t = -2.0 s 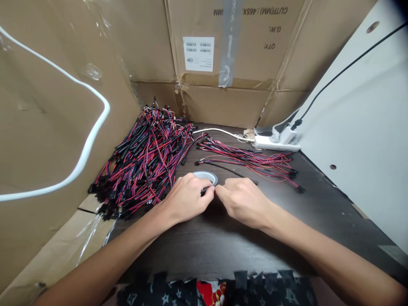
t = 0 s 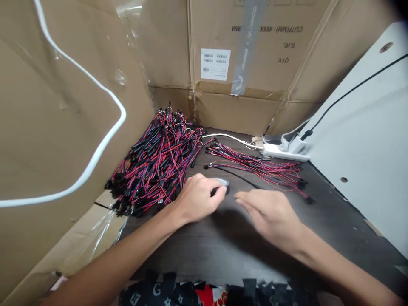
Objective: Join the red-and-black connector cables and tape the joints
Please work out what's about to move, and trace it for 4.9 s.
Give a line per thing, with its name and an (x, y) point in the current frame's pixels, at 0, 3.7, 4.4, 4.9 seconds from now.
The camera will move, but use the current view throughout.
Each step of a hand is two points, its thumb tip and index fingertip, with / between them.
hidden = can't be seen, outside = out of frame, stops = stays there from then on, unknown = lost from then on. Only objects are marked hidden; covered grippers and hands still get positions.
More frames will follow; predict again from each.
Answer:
roll of black tape: (217, 186) (216, 184) (215, 179) (218, 174)
left hand: (220, 183)/(213, 196) (220, 195)/(221, 197) (225, 199)/(237, 176) (221, 188)/(227, 169)
right hand: (243, 201)/(235, 205) (305, 248)/(319, 259) (235, 179)/(232, 175) (239, 183)/(253, 186)

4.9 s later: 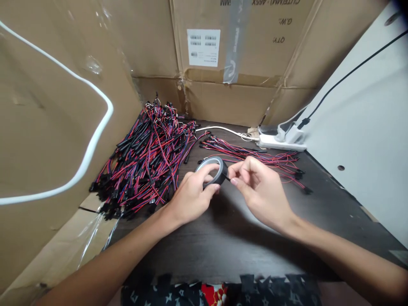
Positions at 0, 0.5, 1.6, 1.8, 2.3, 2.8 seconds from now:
roll of black tape: (212, 173) (205, 177) (203, 180) (201, 181) (205, 181) (208, 182)
left hand: (217, 187)/(222, 166) (215, 183)/(220, 179) (216, 186)/(212, 190) (216, 186)/(209, 195) (217, 185)/(209, 197) (216, 185)/(206, 197)
right hand: (235, 181)/(249, 183) (232, 187)/(229, 164) (223, 188)/(219, 192) (222, 189)/(217, 194) (222, 189)/(225, 201) (223, 197)/(228, 208)

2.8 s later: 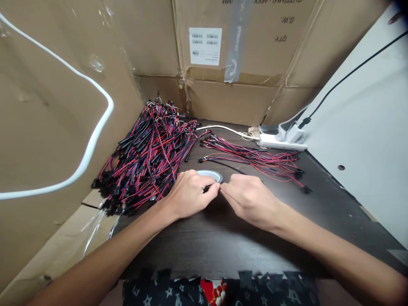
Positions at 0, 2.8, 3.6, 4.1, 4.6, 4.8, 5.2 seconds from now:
roll of black tape: (208, 179) (200, 179) (204, 180) (214, 174) (212, 173) (213, 171) (201, 172)
left hand: (215, 183)/(205, 194) (213, 188)/(202, 194) (215, 191)/(205, 196) (223, 194)/(230, 175) (219, 186)/(225, 168) (217, 185)/(223, 165) (210, 179)/(214, 176)

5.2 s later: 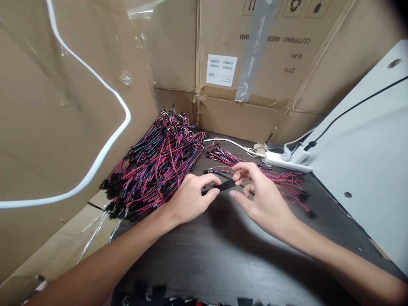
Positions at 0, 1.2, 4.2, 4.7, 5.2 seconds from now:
roll of black tape: (208, 184) (208, 188) (206, 184) (207, 185) (218, 188)
left hand: (217, 191)/(220, 189) (217, 193)/(211, 204) (216, 191)/(204, 201) (215, 192)/(204, 201) (220, 207)/(229, 197)
right hand: (236, 192)/(233, 172) (226, 196)/(228, 207) unknown

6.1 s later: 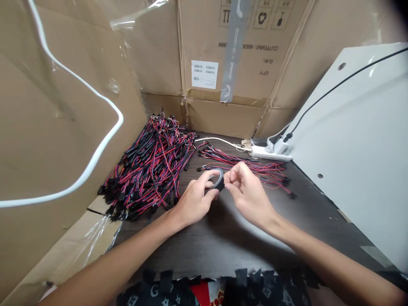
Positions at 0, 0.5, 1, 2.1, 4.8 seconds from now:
roll of black tape: (213, 181) (204, 180) (200, 183) (201, 179) (215, 188)
left hand: (216, 190)/(221, 175) (212, 185)/(216, 183) (211, 189)/(216, 177) (204, 181)/(198, 194) (221, 206)/(228, 197)
right hand: (229, 185)/(231, 182) (226, 190)/(222, 165) (218, 187)/(220, 195) (255, 201)/(244, 202) (312, 242)/(336, 205)

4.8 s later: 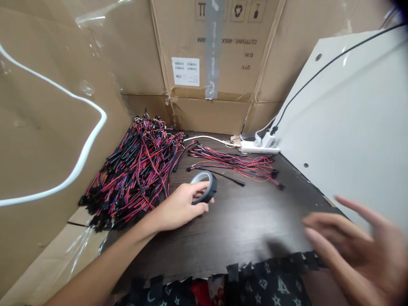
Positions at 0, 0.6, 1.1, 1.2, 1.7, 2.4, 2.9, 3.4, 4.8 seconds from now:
roll of black tape: (203, 188) (214, 198) (212, 198) (210, 197) (199, 193) (204, 195) (203, 196) (201, 198) (199, 196)
left hand: (209, 206)/(217, 196) (222, 217)/(227, 188) (219, 212)/(227, 193) (216, 211)/(227, 195) (213, 205)/(218, 200) (214, 208)/(213, 202) (213, 206)/(211, 212) (213, 203)/(207, 213) (210, 205)/(201, 214)
right hand: (296, 232)/(316, 194) (236, 199)/(231, 176) (232, 202)/(227, 175) (230, 206)/(225, 180) (226, 208)/(223, 184) (225, 203)/(217, 203) (224, 204)/(219, 209) (222, 204)/(219, 209) (220, 206)/(225, 218)

